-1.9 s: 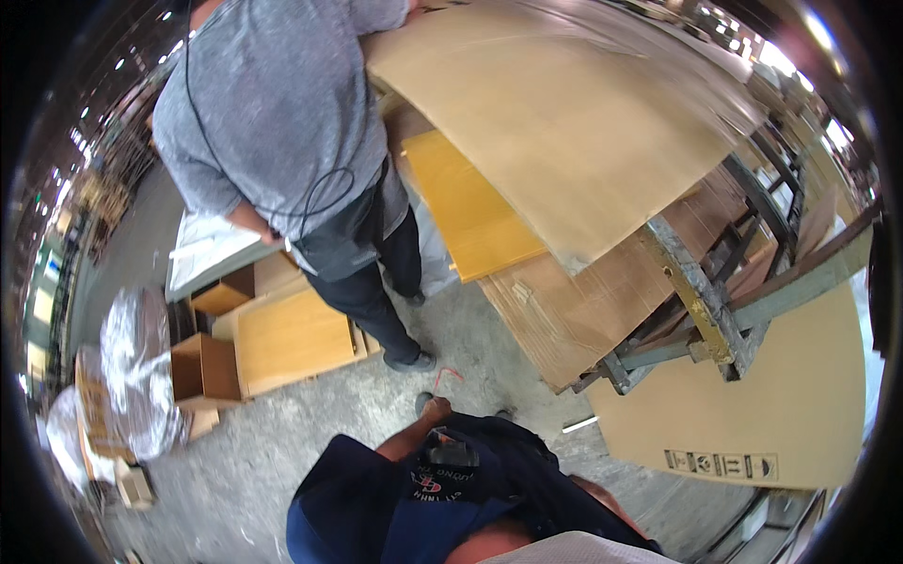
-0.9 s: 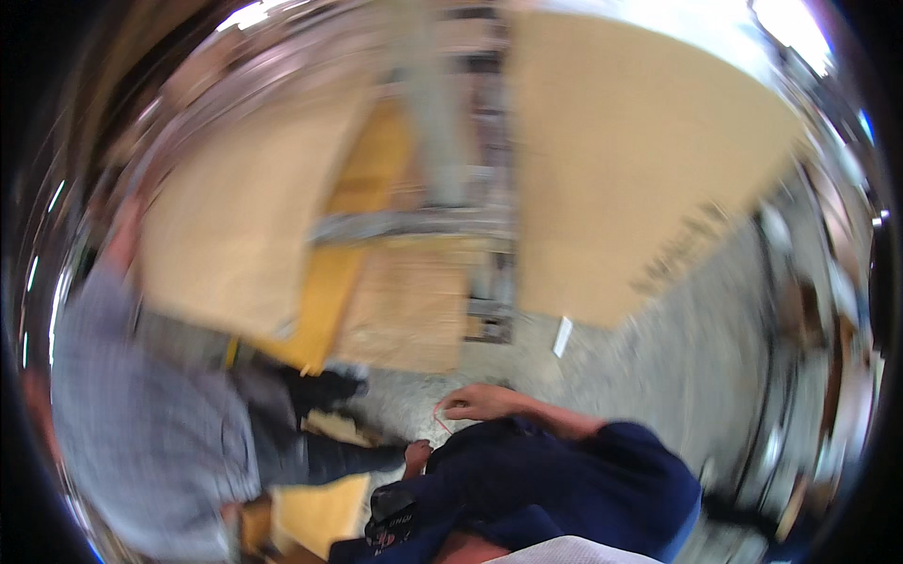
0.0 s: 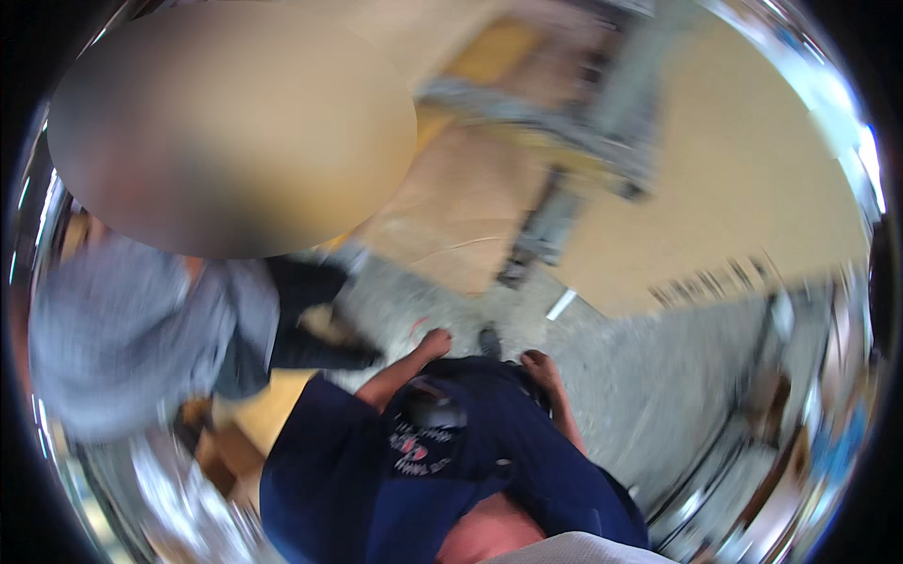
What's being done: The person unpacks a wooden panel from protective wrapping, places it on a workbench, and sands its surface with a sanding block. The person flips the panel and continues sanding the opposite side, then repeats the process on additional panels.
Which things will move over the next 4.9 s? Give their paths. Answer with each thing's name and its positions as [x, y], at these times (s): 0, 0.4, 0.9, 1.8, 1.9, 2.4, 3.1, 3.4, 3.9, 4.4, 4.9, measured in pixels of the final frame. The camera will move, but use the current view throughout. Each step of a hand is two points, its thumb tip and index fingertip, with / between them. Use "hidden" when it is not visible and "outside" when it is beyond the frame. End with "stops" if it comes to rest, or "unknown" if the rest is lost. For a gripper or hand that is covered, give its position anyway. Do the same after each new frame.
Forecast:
left hand: [446, 343]/[449, 342] [422, 366]/[420, 365] [428, 350]/[426, 350] [424, 368]/[424, 367] [427, 370]/[428, 370] [420, 383]/[422, 381] [384, 411]/[388, 409] [376, 415]/[378, 414] [365, 395]/[364, 399] [361, 402]/[361, 404] [352, 385]/[354, 387]
right hand: [522, 357]/[523, 356] [549, 345]/[547, 352] [543, 342]/[543, 348] [534, 317]/[534, 319] [531, 318]/[531, 320] [514, 322]/[515, 325] [450, 324]/[460, 325] [396, 333]/[406, 319] [389, 349]/[396, 329] [392, 360]/[400, 344] [373, 331]/[383, 321]

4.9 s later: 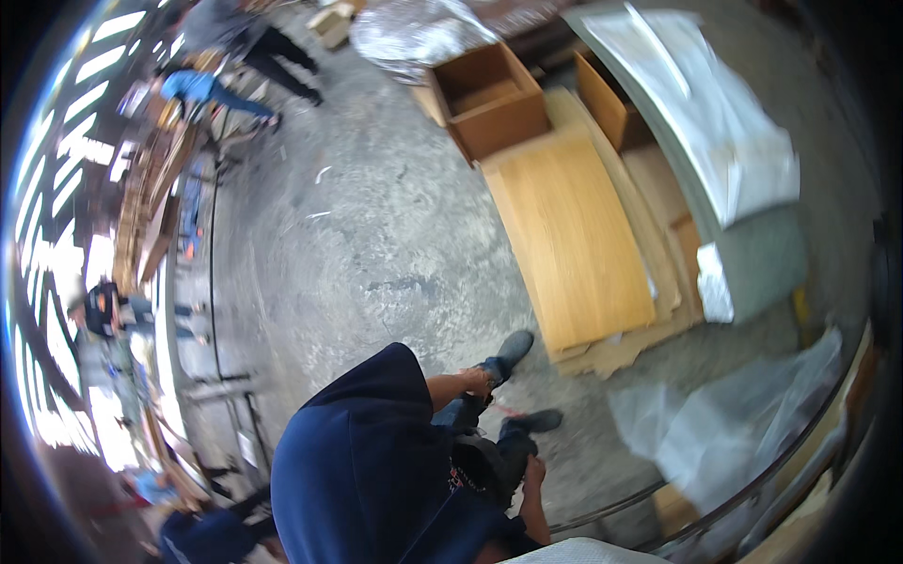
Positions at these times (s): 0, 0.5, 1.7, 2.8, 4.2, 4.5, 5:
small white foam wrapping sheet: [677, 430] [677, 430] [677, 430] [677, 430] [698, 444] [709, 459] [707, 447]
left hand: [492, 392]/[492, 382] [452, 388]/[452, 386] [345, 308]/[348, 316] [348, 186]/[350, 184] [575, 425]/[573, 426] [651, 414]/[646, 415] [690, 456]/[691, 452]
right hand: [529, 452]/[535, 453] [588, 414]/[587, 414] [456, 234]/[458, 242] [404, 354]/[406, 357] [708, 475]/[706, 482] [708, 505]/[708, 504] [707, 482]/[704, 483]

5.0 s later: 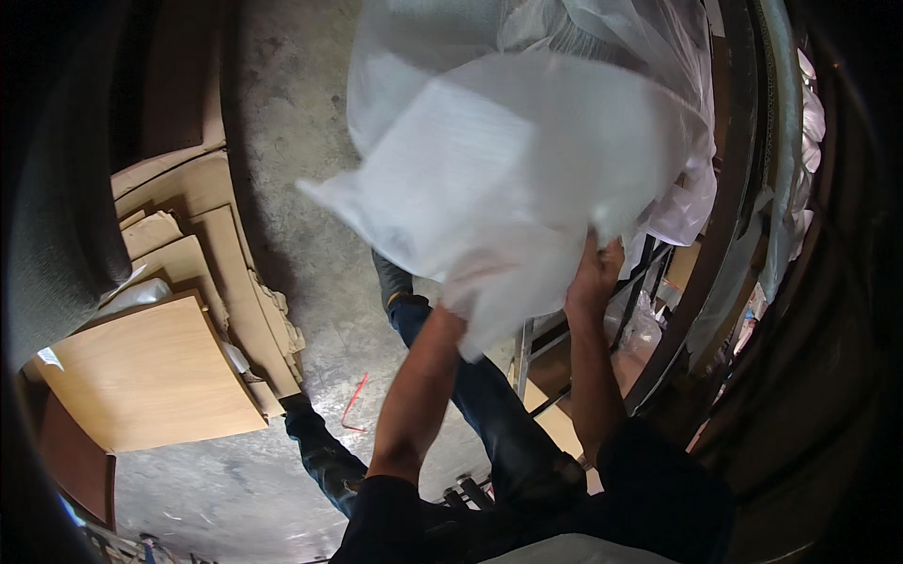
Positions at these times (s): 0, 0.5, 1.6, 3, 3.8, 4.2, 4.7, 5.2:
small white foam wrapping sheet: [508, 183] [519, 98] [438, 103] stops
large white foam wrapping sheet: [656, 49] [656, 49] hidden [641, 37] outside outside outside [676, 41]
black and red handheld tool: hidden hidden hidden [231, 203] [321, 20] [239, 89] [236, 108] [244, 92]
left hand: [506, 246]/[496, 216] [482, 134]/[467, 114] [230, 191]/[228, 171] [226, 180]/[239, 163] outside [250, 1]/outside [245, 15]/[250, 11] [264, 3]/outside
right hand: [590, 242]/[582, 221] [592, 172]/[592, 161] [642, 125]/[657, 119] [642, 133]/[651, 132] [650, 95]/[664, 101] outside unknown

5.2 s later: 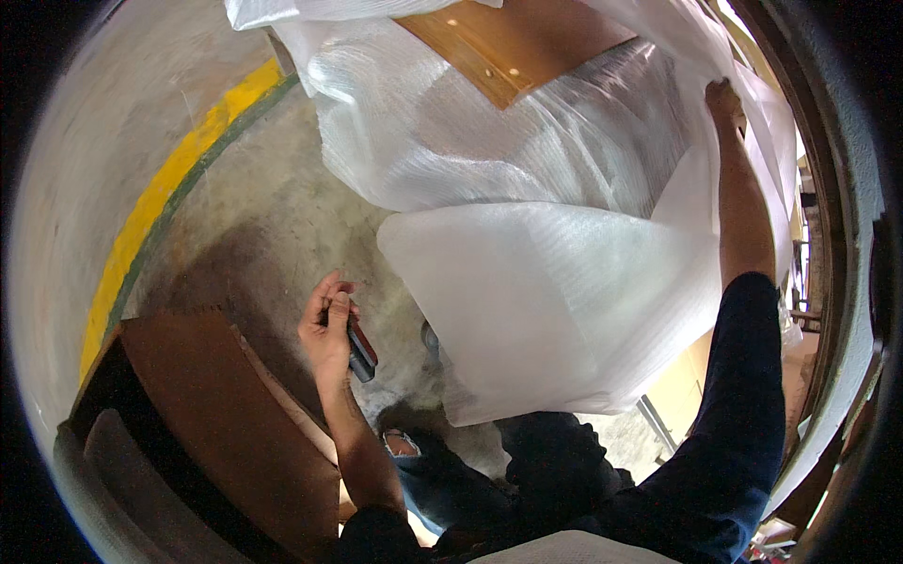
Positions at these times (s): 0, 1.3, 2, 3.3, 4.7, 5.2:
long brown wooden panel with white label: [515, 42] [515, 42] [565, 36] [562, 92] outside hidden
large white foam wrapping sheet: [698, 70] outside hidden hidden hidden hidden
black and red handheld tool: [358, 347] [382, 344] [425, 307] [538, 257] hidden hidden
left hand: [341, 292]/[336, 274] [362, 294]/[358, 276] [413, 252]/[410, 233] [556, 133]/[520, 143] unknown
right hand: [702, 76]/[715, 71] outside [531, 96]/[541, 60] [663, 71]/[643, 69] outside unknown

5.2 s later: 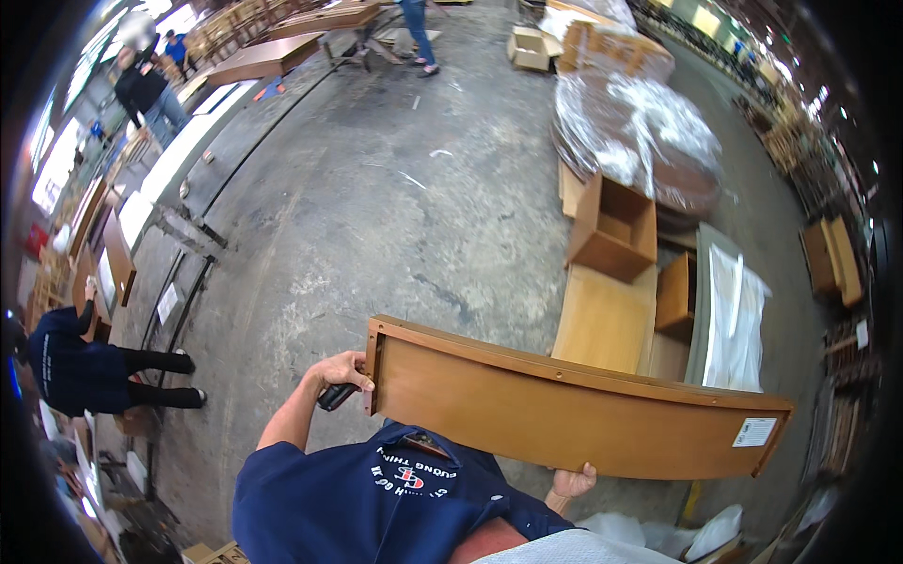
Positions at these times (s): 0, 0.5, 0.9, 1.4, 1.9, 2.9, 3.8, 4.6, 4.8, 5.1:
long brown wooden panel with white label: [571, 409] [584, 155] [568, 65] [532, 0] outside outside outside outside outside outside
black and red handheld tool: [337, 393] [367, 208] [416, 111] [437, 37] outside outside outside stops
left hand: [374, 389]/[381, 370] [396, 191]/[401, 185] [442, 97]/[439, 98] [455, 28]/[452, 33] outside outside outside outside stops
right hand: [588, 467]/[598, 440] [665, 194]/[656, 171] [631, 73]/[624, 61] outside outside outside outside outside outside outside

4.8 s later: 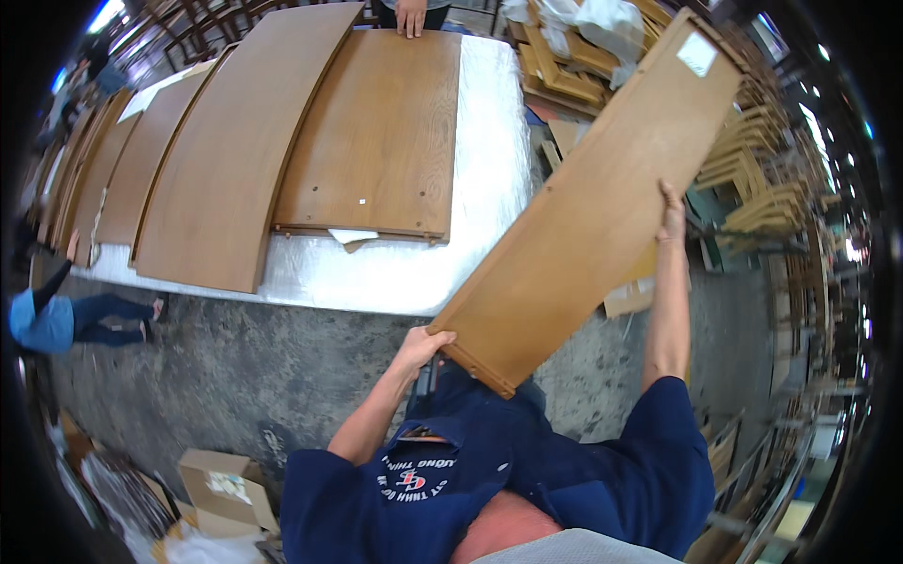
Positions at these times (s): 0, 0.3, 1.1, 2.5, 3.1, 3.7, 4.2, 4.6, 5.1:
long brown wooden panel with white label: [593, 219] [541, 188] [497, 191] stops
black and red handheld tool: [426, 376] [470, 379] [461, 404] [496, 357] [538, 348] [543, 348] [546, 349] [549, 349] [544, 359]
left hand: [453, 336]/[451, 338] [466, 335]/[463, 342] [417, 388]/[430, 382] [492, 335]/[475, 343] [553, 352]/[543, 340] [558, 377]/[550, 371] [543, 367]/[543, 354] [549, 363]/[539, 352] [538, 374]/[534, 368]
right hand: [661, 183]/[652, 176] [556, 148]/[546, 147] [490, 284]/[475, 263] [523, 348]/[515, 341] [533, 352]/[535, 350] [539, 351]/[539, 351] [541, 343]/[540, 343] [540, 342]/[538, 341] [541, 358]/[545, 354]

